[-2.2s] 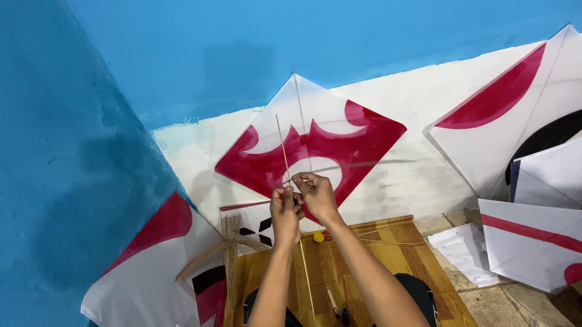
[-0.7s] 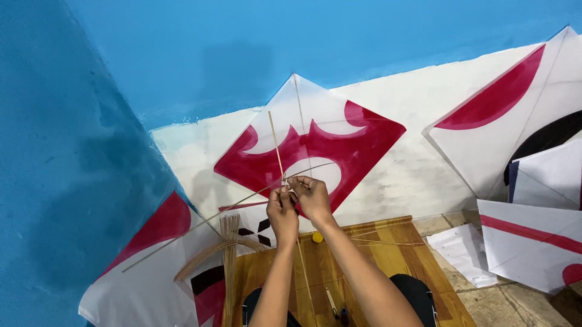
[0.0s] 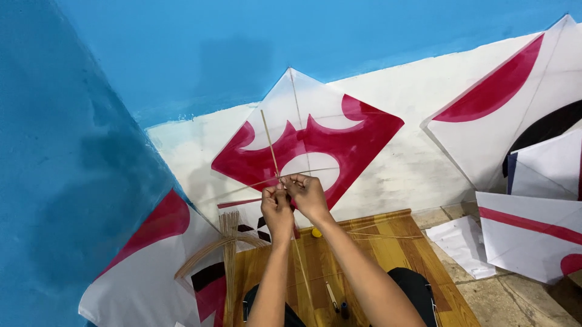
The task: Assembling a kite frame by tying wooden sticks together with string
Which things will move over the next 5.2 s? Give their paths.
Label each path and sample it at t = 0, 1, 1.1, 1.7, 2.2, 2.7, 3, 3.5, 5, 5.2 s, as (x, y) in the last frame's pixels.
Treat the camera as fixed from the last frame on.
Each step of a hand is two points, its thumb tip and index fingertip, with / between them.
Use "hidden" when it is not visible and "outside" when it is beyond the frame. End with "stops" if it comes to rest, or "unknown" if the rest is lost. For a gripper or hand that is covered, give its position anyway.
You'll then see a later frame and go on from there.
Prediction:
left hand: (280, 185)/(284, 192) (273, 189)/(280, 195) (274, 189)/(280, 196) (279, 189)/(286, 195) (276, 190)/(266, 179) (275, 190)/(276, 189) (279, 188)/(283, 189) (276, 188)/(276, 192) (280, 190)/(287, 197) (286, 190)/(288, 196)

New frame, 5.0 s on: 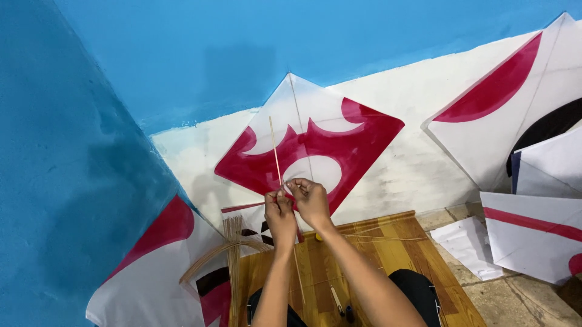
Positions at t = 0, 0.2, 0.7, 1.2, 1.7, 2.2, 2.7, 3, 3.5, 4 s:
crossed wooden stick kite frame: (282, 186) (283, 187) (280, 189) (281, 192) (298, 230) (291, 237) (272, 247) (265, 227) (256, 206) (236, 181)
left hand: (281, 192)/(288, 199) (286, 192)/(289, 198) (280, 192)/(287, 195) (277, 193)/(281, 199) (291, 234)/(295, 239) (278, 245)/(282, 245) (261, 248)/(276, 240) (255, 232)/(262, 229) (252, 214)/(254, 213) (236, 185)/(235, 186)
right hand: (289, 186)/(285, 188) (290, 189)/(286, 190) (289, 192)/(287, 191) (292, 198)/(288, 197) (314, 214)/(311, 218) (304, 220)/(304, 228) (306, 227)/(303, 233) (307, 206)/(308, 215) (314, 200)/(307, 193) (298, 250)/(288, 246)

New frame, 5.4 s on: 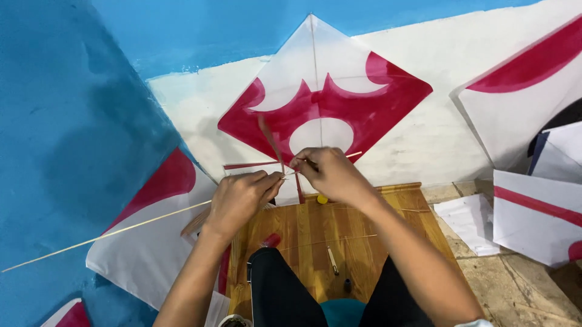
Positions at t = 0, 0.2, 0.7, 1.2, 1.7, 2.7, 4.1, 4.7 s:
crossed wooden stick kite frame: (285, 176) (294, 182) (280, 173) (286, 191) (300, 220) (289, 191) (288, 174) (299, 211)
left hand: (275, 180)/(278, 181) (282, 188)/(287, 188) (273, 177)/(275, 181) (275, 193)/(279, 200) (288, 223)/(290, 229) (278, 199)/(287, 193) (276, 182)/(281, 178) (287, 211)/(290, 219)
right hand: (303, 166)/(296, 171) (299, 174)/(296, 178) (296, 190)/(286, 194) (297, 201)/(292, 208) (304, 208)/(303, 216) (304, 222)/(296, 219) (300, 191)/(294, 184) (306, 207)/(307, 211)

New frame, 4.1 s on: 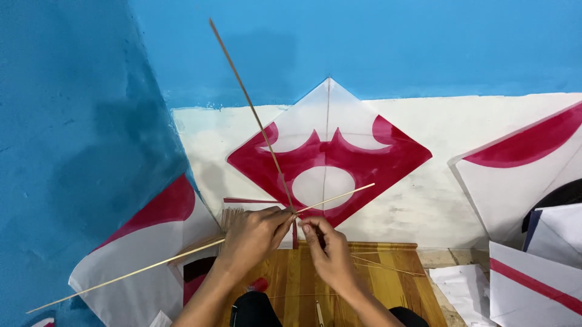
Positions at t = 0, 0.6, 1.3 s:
crossed wooden stick kite frame: (296, 213) (302, 252) (306, 235)
left hand: (283, 220)/(288, 216) (291, 251)/(293, 259) (300, 240)/(302, 238)
right hand: (303, 232)/(298, 224) (309, 249)/(308, 253) (325, 252)/(314, 249)

